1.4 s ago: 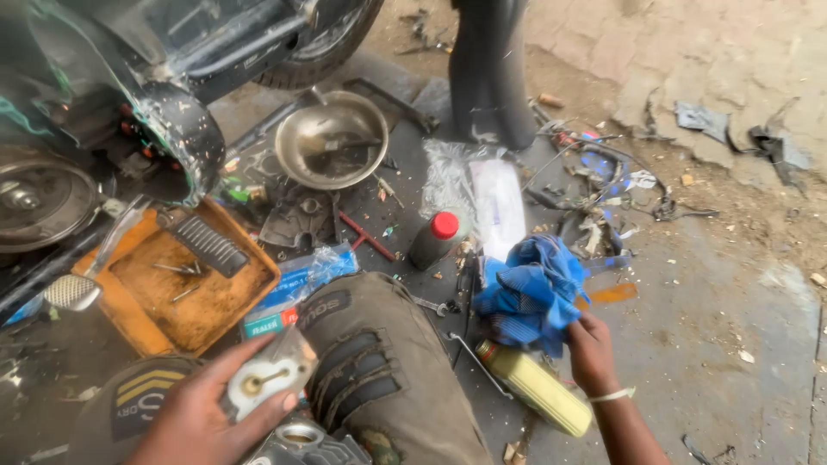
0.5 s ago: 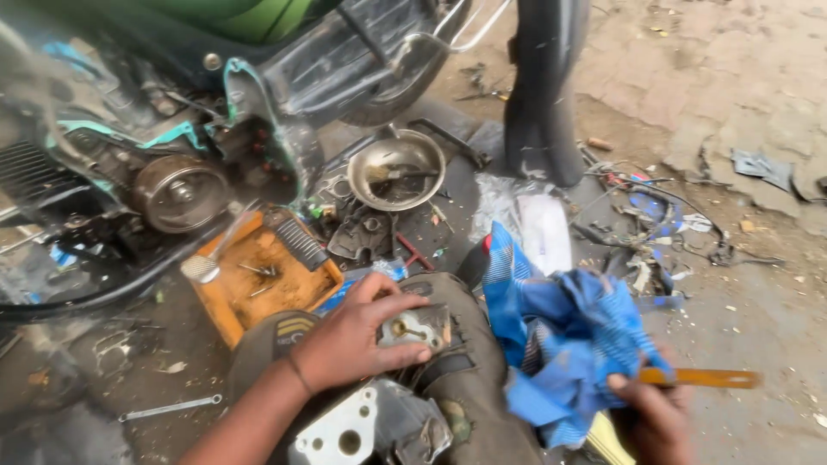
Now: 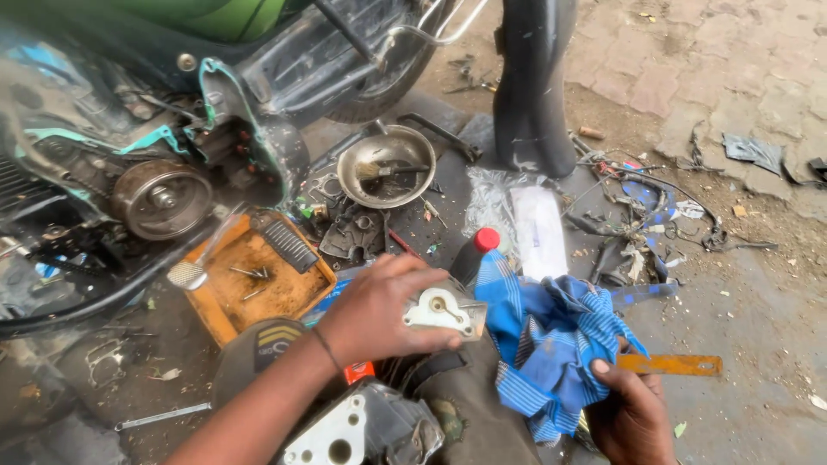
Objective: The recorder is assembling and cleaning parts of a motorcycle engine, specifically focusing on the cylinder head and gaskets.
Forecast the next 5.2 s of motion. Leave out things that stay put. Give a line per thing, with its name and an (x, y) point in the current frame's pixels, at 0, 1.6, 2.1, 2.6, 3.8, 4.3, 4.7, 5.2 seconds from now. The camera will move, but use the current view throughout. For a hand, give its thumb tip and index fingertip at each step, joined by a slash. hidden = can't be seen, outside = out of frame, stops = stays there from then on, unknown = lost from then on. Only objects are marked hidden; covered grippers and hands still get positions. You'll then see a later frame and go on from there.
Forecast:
small silver engine cover: (443, 313) (437, 296) (437, 296) (437, 296) (471, 328) stops
blue striped cloth: (553, 342) hidden hidden (526, 317) stops
orange scraper blade: (662, 366) (769, 374) (691, 372) (643, 371) (495, 359) (482, 345) (481, 343) (471, 345)
right hand: (602, 367)/(598, 334) (787, 365)/(727, 377) (743, 416)/(716, 398) (663, 368)/(637, 356) (524, 393)/(497, 350) (510, 377)/(485, 346) (511, 380)/(481, 337) (502, 381)/(477, 343)

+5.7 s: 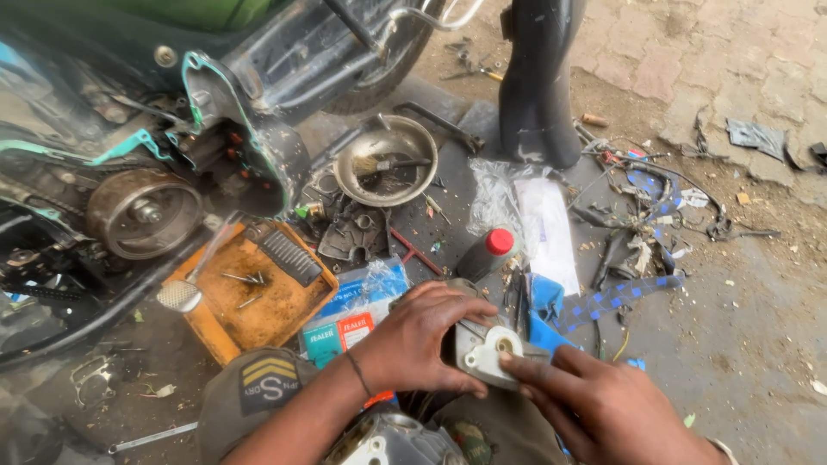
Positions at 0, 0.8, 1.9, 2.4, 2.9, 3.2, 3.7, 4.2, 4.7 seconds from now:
left hand: (479, 399)/(492, 309) (481, 398)/(497, 316) (480, 393)/(494, 314) (481, 393)/(495, 308) (483, 392)/(496, 307) (483, 394)/(497, 308) (476, 401)/(504, 320) (474, 403)/(510, 331) (474, 403)/(509, 335)
right hand: (540, 402)/(511, 366) (540, 403)/(512, 368) (533, 395)/(503, 361) (535, 388)/(508, 357) (541, 387)/(514, 357) (539, 389)/(507, 355) (541, 384)/(506, 357) (537, 383)/(505, 353) (535, 389)/(506, 364)

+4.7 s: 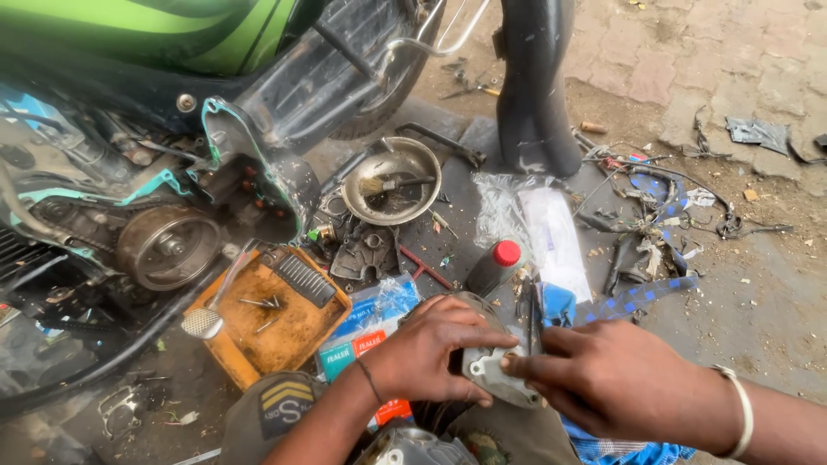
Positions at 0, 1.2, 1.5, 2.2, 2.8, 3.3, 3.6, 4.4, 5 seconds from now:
small silver engine cover: (499, 371) (499, 362) (503, 363) (486, 345) (484, 354) (483, 362) stops
orange scraper blade: (507, 369) (511, 374) (518, 373) (550, 396) (514, 377) (506, 377) (506, 379) (505, 384) (512, 388)
left hand: (484, 413)/(513, 343) (487, 408)/(513, 336) (489, 406)/(511, 334) (479, 392)/(481, 309) (457, 388)/(490, 317) (466, 397)/(487, 323) (462, 399)/(489, 326) (460, 405)/(491, 329) (464, 406)/(492, 330)
right hand: (542, 395)/(512, 372) (538, 402)/(510, 372) (546, 403)/(516, 371) (560, 422)/(548, 384) (544, 408)/(519, 372) (541, 406)/(505, 369) (543, 407)/(507, 371) (542, 410)/(508, 376) (546, 412)/(511, 379)

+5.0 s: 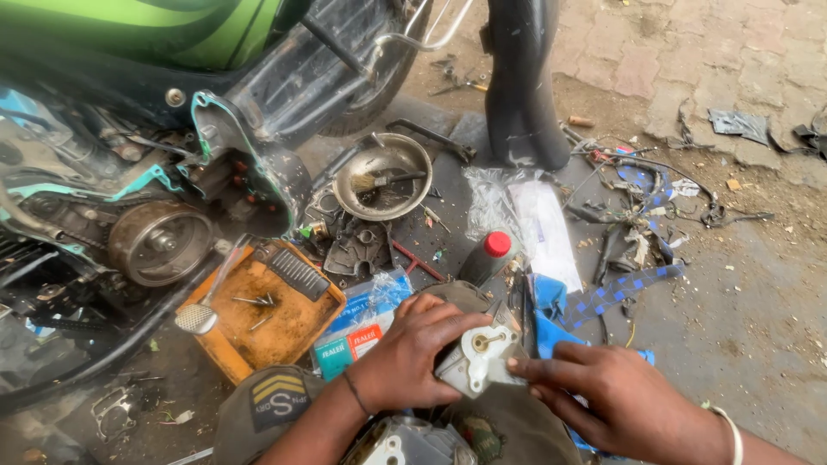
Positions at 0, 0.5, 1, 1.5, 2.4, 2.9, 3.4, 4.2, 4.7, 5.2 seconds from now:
left hand: (461, 393)/(488, 317) (457, 394)/(489, 317) (460, 396)/(489, 317) (472, 401)/(478, 322) (490, 432)/(495, 291) (495, 426)/(488, 294) (496, 424)/(488, 294) (498, 424)/(487, 295) (506, 418)/(482, 281) (505, 412)/(481, 281)
right hand: (542, 396)/(507, 365) (541, 390)/(506, 361) (540, 394)/(504, 362) (531, 403)/(504, 374) (532, 414)/(511, 375) (540, 408)/(515, 373) (531, 406)/(506, 370) (534, 406)/(504, 368) (525, 409)/(504, 368) (519, 402)/(501, 361)

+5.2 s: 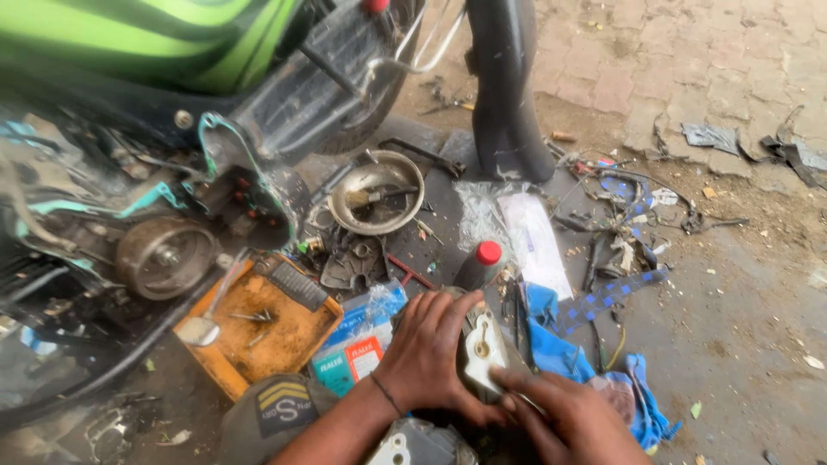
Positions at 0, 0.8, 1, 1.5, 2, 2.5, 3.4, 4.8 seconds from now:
small silver engine cover: (485, 353) (482, 349) (483, 351) (483, 349) (483, 354) (484, 353) (481, 366) (479, 373)
orange scraper blade: (501, 385) (505, 384) (511, 388) (503, 381) (507, 392) (502, 380) (504, 408) (495, 408)
left hand: (502, 419)/(473, 293) (499, 412)/(471, 290) (497, 412)/(471, 289) (499, 415)/(473, 291) (500, 413)/(472, 294) (502, 418)/(474, 292) (466, 396)/(469, 308) (470, 398)/(465, 336)
right hand: (515, 410)/(496, 371) (514, 406)/(494, 369) (517, 408)/(496, 368) (512, 404)/(493, 367) (517, 413)/(494, 375) (507, 404)/(490, 365) (516, 436)/(501, 390) (531, 438)/(503, 405)

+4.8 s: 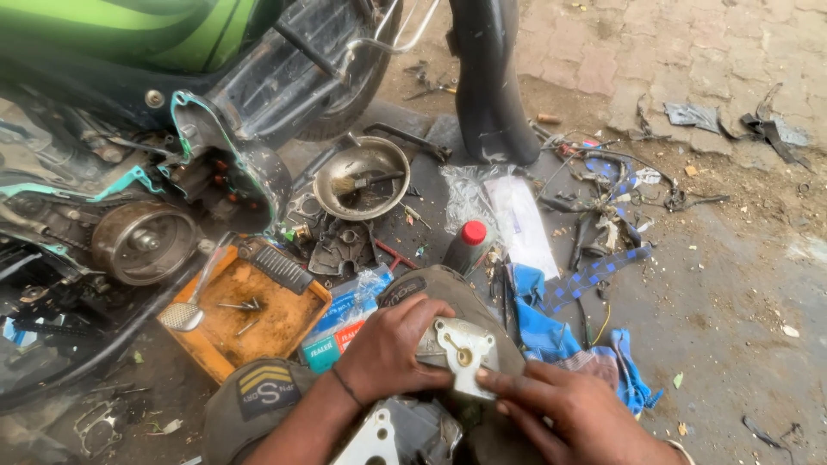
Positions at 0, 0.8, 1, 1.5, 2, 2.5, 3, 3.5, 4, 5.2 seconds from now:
small silver engine cover: (461, 353) (459, 355) (462, 353) (466, 357) (466, 357) (462, 359) (461, 360) (466, 367) (464, 368) (461, 380)
orange scraper blade: (478, 386) (511, 358) (505, 354) (494, 343) (501, 350) (487, 349) (460, 341) (482, 349) (466, 339) (462, 338)
left hand: (452, 377)/(448, 316) (453, 383)/(455, 319) (446, 379)/(456, 318) (444, 375)/(458, 299) (442, 378)/(456, 297) (445, 381)/(467, 305) (446, 381)/(471, 318) (440, 384)/(470, 320) (439, 384)/(469, 320) (430, 394)/(474, 287)
right hand: (513, 415)/(486, 383) (522, 382)/(500, 347) (518, 374)/(493, 344) (505, 362)/(481, 337) (504, 368)/(483, 341) (498, 370)/(476, 341) (482, 363)/(455, 333) (501, 369)/(474, 341) (494, 358)/(465, 341) (502, 340)/(468, 329)

